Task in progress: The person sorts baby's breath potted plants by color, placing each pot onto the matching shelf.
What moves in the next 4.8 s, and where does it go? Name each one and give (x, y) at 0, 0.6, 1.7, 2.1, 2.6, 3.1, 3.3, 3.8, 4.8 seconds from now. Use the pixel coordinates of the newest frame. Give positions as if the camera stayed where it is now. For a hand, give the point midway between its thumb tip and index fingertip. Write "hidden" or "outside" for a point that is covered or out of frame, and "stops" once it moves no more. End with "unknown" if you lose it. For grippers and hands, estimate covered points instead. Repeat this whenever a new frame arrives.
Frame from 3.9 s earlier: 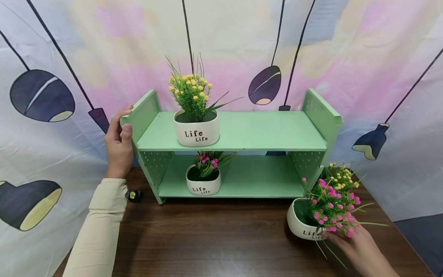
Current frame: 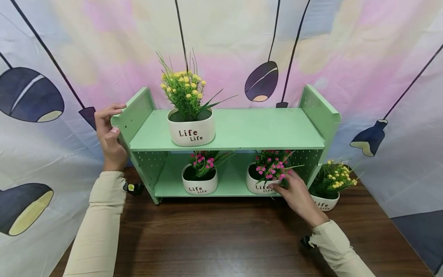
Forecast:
white pot with yellow flowers: (328, 188) (328, 188) (328, 188) (328, 188) (328, 188) (327, 191) (327, 191) (327, 192) (331, 204)
right hand: (268, 183) (267, 181) (323, 203) (323, 208) (320, 205) (322, 203) (323, 203) (324, 203) (326, 214)

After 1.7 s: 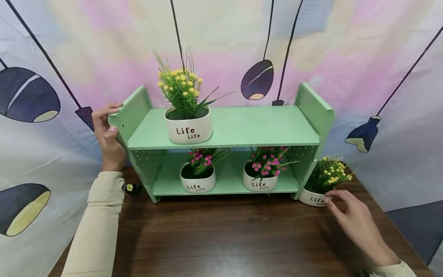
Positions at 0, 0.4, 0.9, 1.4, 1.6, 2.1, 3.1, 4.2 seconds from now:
white pot with yellow flowers: (322, 185) (322, 185) (322, 185) (322, 184) (322, 185) (322, 185) (324, 195) (333, 193)
right hand: (319, 198) (319, 203) (317, 201) (319, 199) (319, 199) (320, 198) (322, 209) (332, 213)

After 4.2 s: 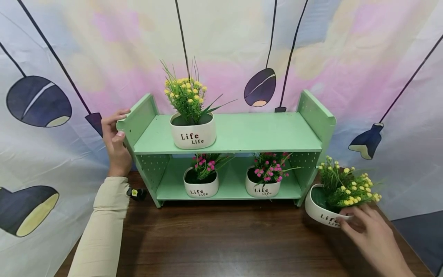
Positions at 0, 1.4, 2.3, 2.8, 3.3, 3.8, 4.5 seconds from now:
white pot with yellow flowers: (335, 199) (339, 147) (301, 117) (281, 117) (274, 117) stops
right hand: (336, 220) (343, 174) (307, 136) (287, 132) (278, 130) stops

